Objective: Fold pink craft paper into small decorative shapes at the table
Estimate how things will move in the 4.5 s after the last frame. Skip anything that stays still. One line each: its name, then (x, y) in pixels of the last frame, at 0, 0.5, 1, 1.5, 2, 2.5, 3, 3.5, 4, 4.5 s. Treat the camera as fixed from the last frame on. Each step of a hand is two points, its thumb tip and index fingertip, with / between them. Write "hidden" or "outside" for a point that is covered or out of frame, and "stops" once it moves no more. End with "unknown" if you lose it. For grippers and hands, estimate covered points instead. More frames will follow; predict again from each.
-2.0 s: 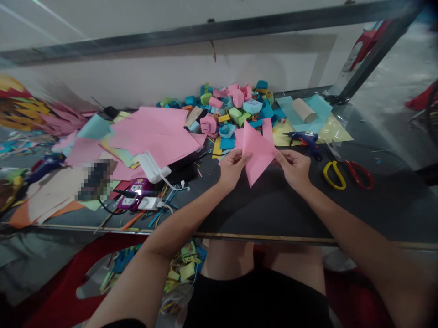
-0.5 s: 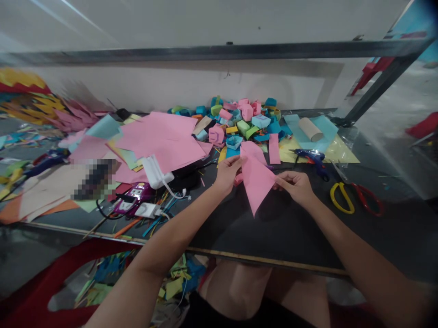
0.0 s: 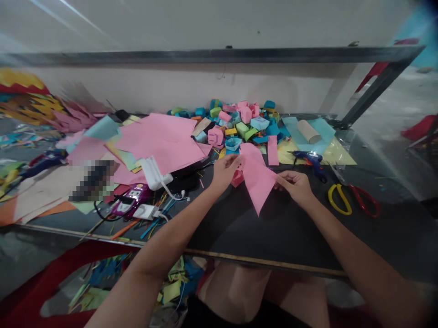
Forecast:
pink paper sheet folded into a triangle: (259, 183) (267, 169) (263, 174) (259, 184) stops
small pink folded paper box: (237, 179) (239, 175) (227, 159) (219, 157) stops
left hand: (245, 158)/(242, 158) (243, 181)/(246, 164) (239, 154)/(235, 150) (245, 157)/(243, 163) (245, 156)/(243, 162) (244, 156)/(242, 160) (243, 154)/(244, 156) stops
right hand: (274, 176)/(274, 180) (282, 167)/(282, 170) (278, 171)/(277, 174) (272, 179)/(275, 183) (270, 184)/(272, 188) stops

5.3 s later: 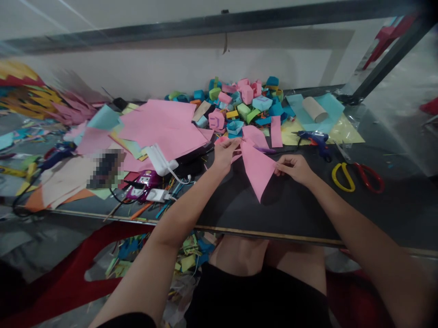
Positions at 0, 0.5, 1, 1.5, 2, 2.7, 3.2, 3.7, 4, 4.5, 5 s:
pink paper sheet folded into a triangle: (258, 169) (260, 160) (262, 149) (270, 146) (274, 142) (274, 143) (274, 146) (264, 149) (263, 147) (262, 144) (265, 148)
left hand: (242, 136)/(240, 140) (263, 156)/(260, 157) (263, 162)/(259, 163) (263, 171)/(262, 168) (260, 160)/(253, 166) (261, 167)/(255, 170) (260, 172)/(255, 172) (265, 157)/(259, 160) (260, 153)/(252, 161) (260, 152)/(250, 161) (266, 159)/(259, 164)
right hand: (273, 165)/(277, 170) (276, 160)/(279, 167) (281, 154)/(283, 161) (287, 148)/(288, 156) (289, 146)/(289, 155) (288, 146)/(290, 155) (288, 146)/(291, 155) (282, 154)/(283, 160) (281, 155)/(281, 160) (283, 154)/(281, 156) (284, 152)/(279, 163)

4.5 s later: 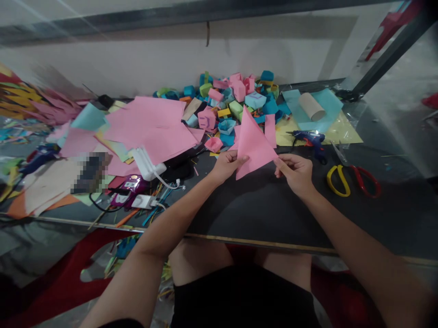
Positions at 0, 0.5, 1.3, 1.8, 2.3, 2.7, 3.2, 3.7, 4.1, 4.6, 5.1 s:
pink paper sheet folded into a triangle: (253, 148) (256, 152) (251, 165) (248, 167) (254, 164) (253, 162) (253, 168) (253, 171) (253, 171) (252, 170) (250, 167)
left hand: (251, 156)/(241, 164) (256, 163)/(250, 167) (250, 156)/(246, 164) (245, 154)/(240, 162) (247, 150)/(233, 165) (245, 149)/(234, 164) (241, 145)/(239, 151) (233, 140)/(232, 143) (233, 141)/(231, 143) (236, 140)/(235, 146) (238, 143)/(235, 150)
right hand: (274, 159)/(273, 160) (275, 157)/(271, 167) (266, 163)/(269, 177) (262, 163)/(266, 176) (265, 162)/(266, 168) (250, 169)/(255, 165) (251, 176)/(257, 174) (251, 180)/(257, 177) (251, 180)/(256, 176) (261, 161)/(261, 169) (261, 161)/(260, 167)

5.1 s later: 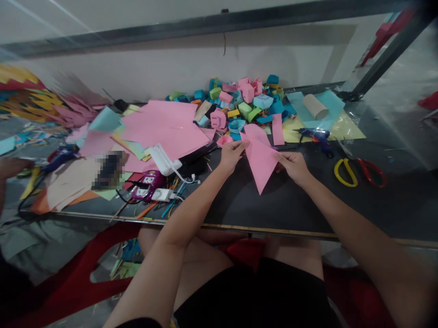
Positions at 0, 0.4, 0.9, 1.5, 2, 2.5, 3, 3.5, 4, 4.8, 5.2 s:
pink paper sheet folded into a triangle: (261, 161) (261, 161) (260, 163) (259, 163) (256, 161) (258, 170) (267, 189) (279, 167) (285, 162) stops
left hand: (250, 139)/(247, 146) (249, 139)/(247, 145) (245, 136)/(242, 140) (244, 134)/(240, 139) (244, 133)/(241, 141) (254, 142)/(244, 154) (277, 162)/(261, 173) (270, 164)/(263, 168) (267, 165)/(259, 169) (259, 171)/(256, 171) (258, 164)/(250, 175)
right hand: (273, 154)/(271, 161) (274, 154)/(270, 162) (273, 155)/(269, 164) (271, 156)/(268, 162) (269, 157)/(266, 166) (271, 159)/(268, 166) (267, 154)/(268, 160) (295, 136)/(292, 142) (305, 133)/(299, 139) stops

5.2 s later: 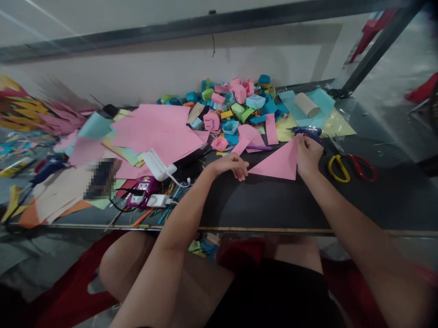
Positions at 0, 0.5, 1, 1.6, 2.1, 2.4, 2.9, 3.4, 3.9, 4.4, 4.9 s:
pink paper sheet folded into a triangle: (281, 163) (275, 170) (263, 149) (262, 153) (264, 156) (265, 156) stops
left hand: (252, 165)/(246, 176) (264, 164)/(274, 163) (255, 145)/(252, 159) (253, 145)/(249, 156) (259, 155)/(251, 156) (261, 155)/(252, 157) (261, 156)/(251, 156) (261, 157)/(255, 154) (262, 155)/(255, 152) (256, 148)/(248, 155) (249, 143)/(246, 148)
right hand: (298, 132)/(292, 139) (285, 138)/(283, 149) (281, 144)/(276, 140) (270, 149)/(274, 155) (273, 149)/(274, 150) (277, 147)/(278, 147) (277, 147)/(278, 148) (277, 147)/(278, 146) (276, 146)/(276, 146) (278, 145)/(278, 145) (274, 146)/(275, 146)

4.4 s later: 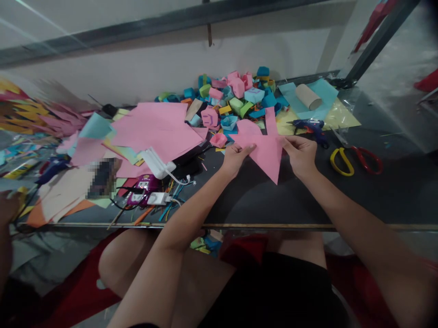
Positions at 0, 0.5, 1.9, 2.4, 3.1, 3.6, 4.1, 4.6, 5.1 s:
pink paper sheet folded into a triangle: (265, 152) (264, 154) (266, 168) (259, 166) (269, 162) (257, 165) (270, 168) (271, 170) (269, 166)
left hand: (255, 143)/(247, 151) (248, 138)/(245, 143) (270, 183)/(263, 158) (246, 168)/(245, 159) (255, 178)/(256, 169) (243, 170)/(246, 159) (245, 170)/(247, 159) (245, 169)/(246, 158) (262, 182)/(267, 171)
right hand: (278, 138)/(278, 139) (273, 140)/(275, 140) (270, 151)/(268, 152) (269, 153)/(266, 154) (259, 171)/(248, 169) (259, 171)/(253, 157) (277, 193)/(262, 181) (295, 208)/(277, 192) (278, 191)/(271, 183)

